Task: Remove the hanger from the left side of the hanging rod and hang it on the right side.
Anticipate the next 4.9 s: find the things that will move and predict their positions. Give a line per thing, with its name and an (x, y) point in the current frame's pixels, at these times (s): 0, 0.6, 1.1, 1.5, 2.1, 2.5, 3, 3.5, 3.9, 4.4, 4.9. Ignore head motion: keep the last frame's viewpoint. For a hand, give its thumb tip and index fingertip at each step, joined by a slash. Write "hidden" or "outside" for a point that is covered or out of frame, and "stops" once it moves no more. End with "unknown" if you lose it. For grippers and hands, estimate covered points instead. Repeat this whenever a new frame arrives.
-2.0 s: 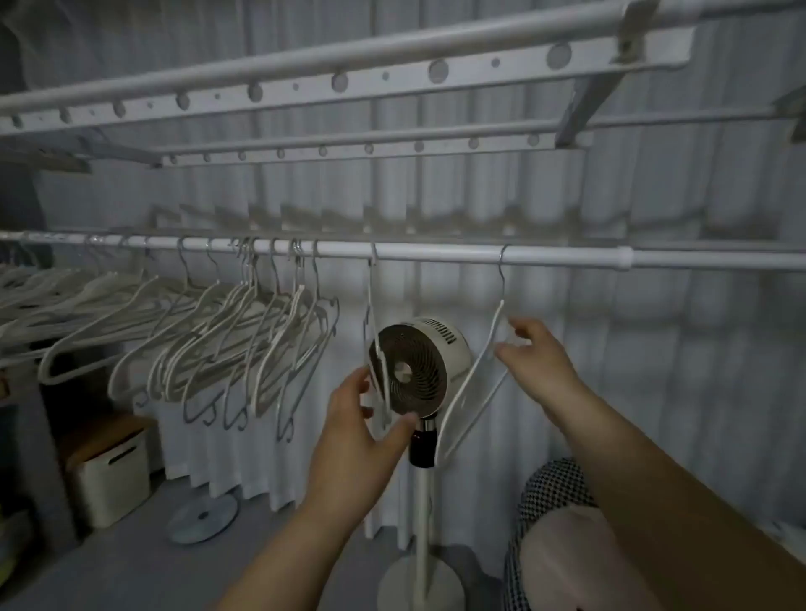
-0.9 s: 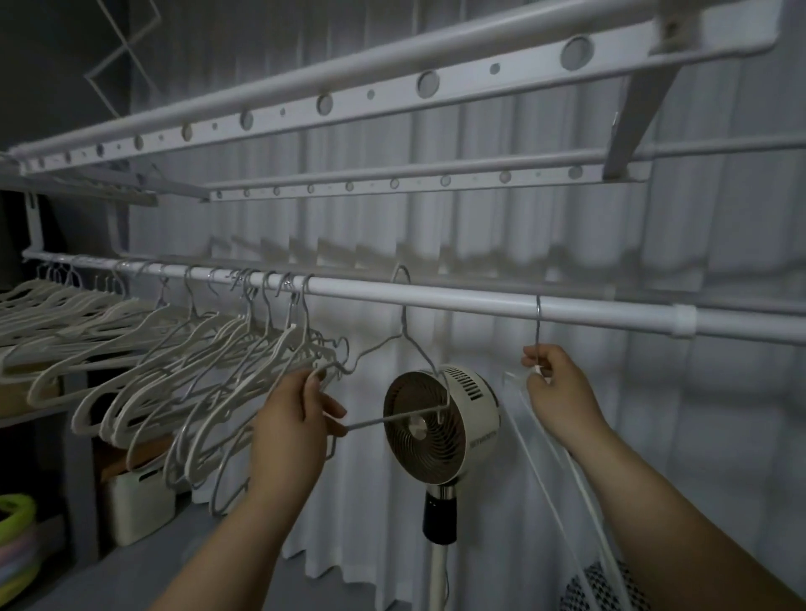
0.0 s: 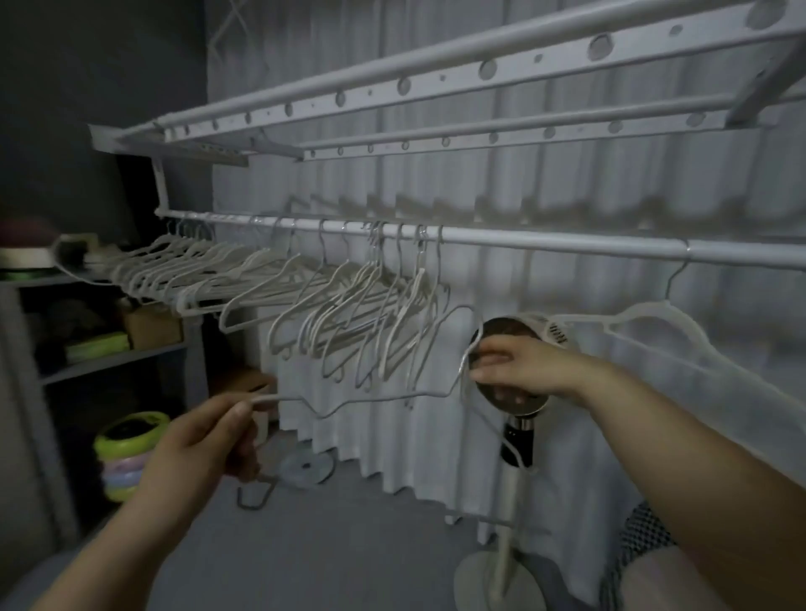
white plastic hanger: (667, 365) (667, 365) (667, 365) (667, 365) (667, 365) (712, 381) (706, 373) (620, 336) (546, 331) stops
gray wire hanger: (409, 441) (412, 580) (409, 592) (389, 542) (544, 380) (616, 352) (661, 367) (611, 334) (535, 334) stops
gray wire hanger: hidden hidden hidden hidden hidden hidden hidden (424, 323) (403, 318) (407, 327) (454, 336)
left hand: (245, 397)/(278, 401) (243, 470)/(248, 444) outside/(466, 560) (419, 519)/(436, 492) (526, 370)/(552, 363) (583, 337)/(602, 326) (632, 358)/(649, 358) (434, 319)/(427, 302) (373, 335)/(371, 319) (388, 336)/(393, 343) (394, 317)/(396, 308)
right hand: (464, 374)/(459, 358) (426, 442)/(415, 455) (451, 421)/(466, 446) (496, 381)/(495, 388) (648, 338)/(683, 305) (667, 336)/(658, 314) (649, 323)/(658, 300) (608, 281)/(600, 269) (527, 315)/(525, 305) (556, 322)/(578, 294) (496, 302)/(519, 276)

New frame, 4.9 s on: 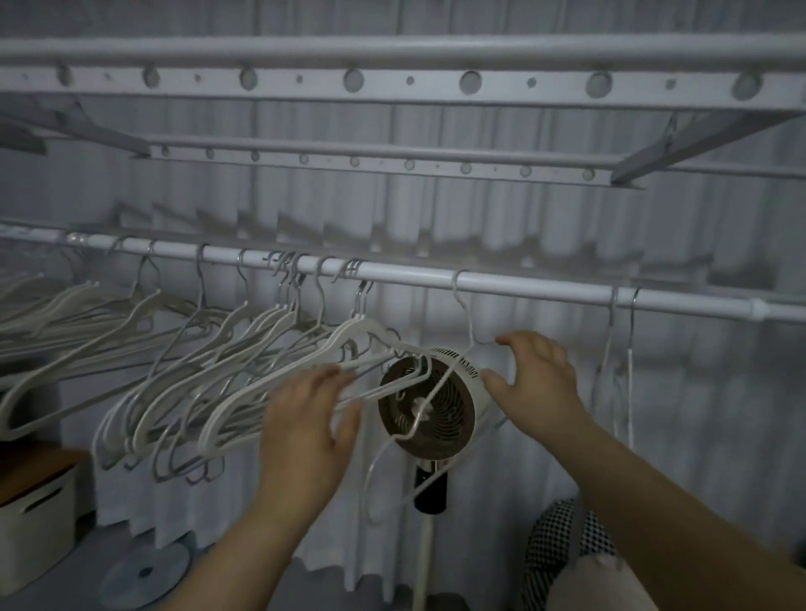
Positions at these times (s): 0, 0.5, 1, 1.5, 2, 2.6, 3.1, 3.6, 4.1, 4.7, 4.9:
gray wire hanger: (441, 416) (417, 392) (458, 412) (520, 417) (532, 414) (532, 414) (532, 414) (532, 414) (527, 387) (508, 380) (538, 400)
white plastic hanger: (321, 378) (322, 382) (308, 380) (388, 383) (390, 439) (448, 585) (435, 547) (393, 455) (426, 384) (433, 391) (445, 394)
left hand: (362, 399)/(353, 381) (268, 393)/(273, 369) (282, 371)/(279, 373) (359, 355)/(355, 361) (307, 419)/(317, 431) (285, 528)/(290, 516) (461, 537)/(456, 519) (371, 453)/(398, 446) (415, 371)/(432, 371) (330, 378)/(322, 350) (306, 383)/(301, 383)
right hand: (479, 364)/(495, 328) (366, 364)/(364, 327) (423, 370)/(432, 383) (469, 384)/(471, 388) (430, 397)/(434, 377) (434, 498)/(410, 492) (454, 424)/(453, 450) (426, 351)/(421, 347) (451, 294)/(446, 260) (448, 302)/(437, 268) (456, 301)/(445, 271)

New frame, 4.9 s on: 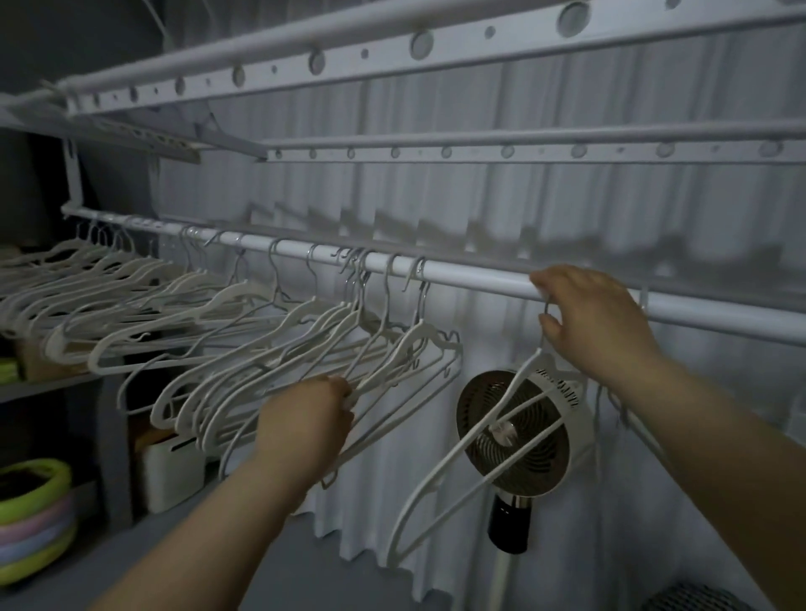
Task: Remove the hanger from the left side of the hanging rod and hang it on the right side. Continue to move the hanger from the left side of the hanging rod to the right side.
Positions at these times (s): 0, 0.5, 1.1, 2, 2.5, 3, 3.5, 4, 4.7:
gray wire hanger: (623, 428) (623, 428) (623, 428) (623, 428) (623, 428) (623, 428) (658, 461) (652, 444) (648, 455)
white plastic hanger: (504, 435) (554, 457) (554, 457) (554, 457) (554, 457) (559, 487) (547, 440) (534, 431) (510, 437)
white plastic hanger: (384, 384) (413, 382) (445, 448) outside outside outside (395, 431) (444, 421) (487, 430)
gray wire hanger: hidden hidden hidden hidden hidden (352, 404) (352, 404) (352, 404) (385, 399)
left hand: (347, 392)/(345, 389) (360, 369)/(348, 382) (390, 409)/(383, 424) (75, 610)/(104, 562) outside outside (375, 431)/(410, 416) (449, 391)/(461, 384) (364, 403)/(354, 382)
right hand: (539, 312)/(528, 274) (561, 313)/(551, 273) (524, 347)/(508, 322) (244, 501)/(251, 558) (292, 453)/(277, 515) (494, 371)/(480, 400) (542, 312)/(537, 266) (513, 305)/(514, 257) (525, 301)/(518, 262)

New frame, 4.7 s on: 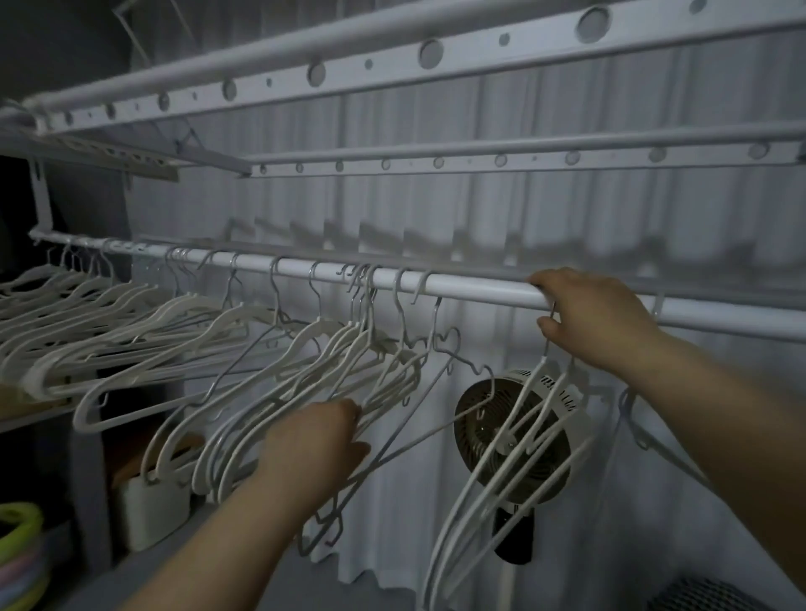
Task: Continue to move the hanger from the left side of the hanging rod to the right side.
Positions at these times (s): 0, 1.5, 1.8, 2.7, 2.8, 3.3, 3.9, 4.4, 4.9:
white plastic hanger: (529, 454) (594, 546) (594, 546) (594, 546) (594, 546) (564, 507) (610, 465) (554, 441) (554, 441)
white plastic hanger: (504, 447) (555, 488) (555, 488) (555, 488) (555, 488) (531, 492) (576, 465) (524, 442) (524, 442)
gray wire hanger: (397, 422) outside outside hidden hidden (316, 544) (413, 441) (422, 449) (422, 449)
left hand: (372, 426)/(359, 404) outside unknown
right hand: (531, 312)/(520, 273) (333, 491)/(325, 449) outside outside (209, 608)/outside (504, 348)/(502, 296) (519, 315)/(521, 269) (501, 312)/(504, 269) (495, 316)/(497, 268)

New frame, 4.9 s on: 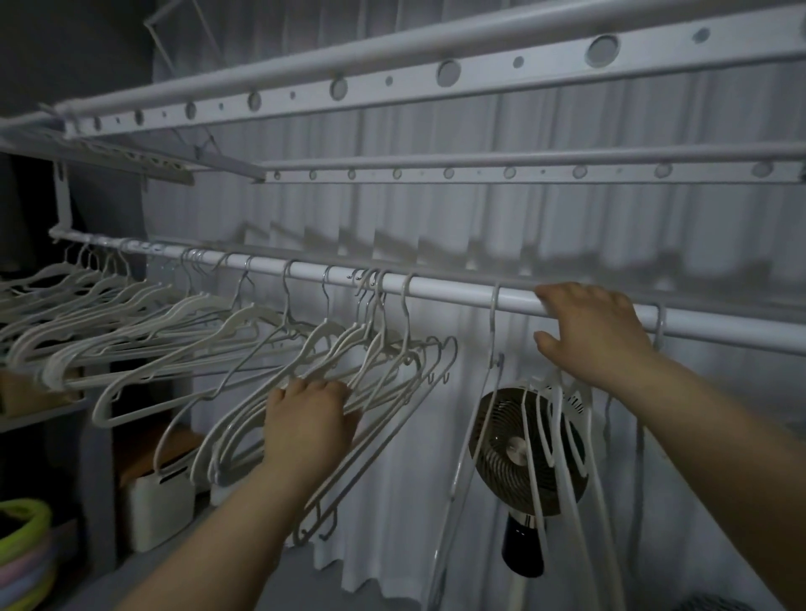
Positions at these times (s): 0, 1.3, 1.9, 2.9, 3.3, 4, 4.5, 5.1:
gray wire hanger: (472, 454) (421, 446) (446, 459) (509, 464) (509, 464) (509, 464) (509, 464) (554, 492)
gray wire hanger: (378, 422) (385, 418) (446, 455) (501, 461) (501, 461) (501, 461) (501, 461) (537, 487)
gray wire hanger: (346, 409) (366, 413) (434, 450) (494, 459) (494, 459) (494, 459) (494, 459) (524, 482)
white plastic hanger: hidden (331, 377) (334, 380) (414, 419) (354, 486) outside outside (365, 511)
left hand: (362, 397)/(350, 376) (292, 386)/(280, 349) (282, 429)/(281, 392) (375, 384)/(363, 397) (258, 479)/(265, 459) outside outside (365, 488)/(381, 456)
right hand: (527, 327)/(528, 280) (426, 308)/(430, 269) (490, 316)/(487, 280) (499, 334)/(479, 298) (374, 451)/(371, 427) (160, 563)/(141, 594) (256, 543)/(238, 595) (506, 346)/(502, 312)

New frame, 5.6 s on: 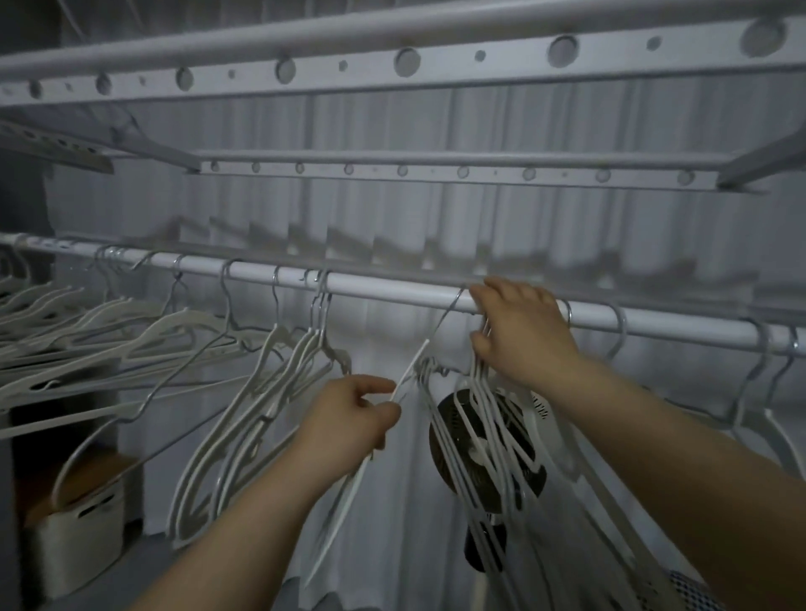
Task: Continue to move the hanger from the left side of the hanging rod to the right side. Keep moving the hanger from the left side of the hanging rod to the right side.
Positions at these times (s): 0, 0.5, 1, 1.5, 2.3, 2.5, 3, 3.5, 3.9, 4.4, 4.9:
gray wire hanger: (516, 460) (470, 449) (488, 463) (488, 463) (488, 463) (488, 463) (488, 463) (488, 463) (488, 463) (488, 463) (531, 511)
gray wire hanger: (504, 460) (462, 448) (479, 460) (479, 460) (479, 460) (479, 460) (479, 460) (479, 460) (479, 460) (479, 460) (521, 507)
gray wire hanger: (494, 460) (453, 448) (470, 458) (470, 458) (470, 458) (470, 458) (470, 458) (470, 458) (470, 458) (470, 458) (511, 501)
white plastic hanger: (384, 428) (426, 440) (460, 467) (460, 467) (460, 467) (460, 467) (460, 467) (460, 467) (460, 467) (460, 467) (493, 489)
gray wire hanger: (283, 422) (275, 398) (323, 406) (311, 394) (357, 445) (306, 508) outside outside hidden outside outside
left hand: (391, 405)/(395, 382) (314, 416)/(311, 378) (267, 391)/(271, 379) (272, 377)/(267, 381) (296, 411)/(285, 426) (218, 471)/(212, 483) outside outside unknown
right hand: (467, 327)/(462, 276) (437, 319)/(440, 277) (474, 324)/(467, 278) (479, 326)/(469, 280) (447, 343)/(434, 296) (390, 399)/(378, 364) (130, 552)/(116, 572) outside outside (242, 588)/(255, 581) (437, 470)/(427, 456)

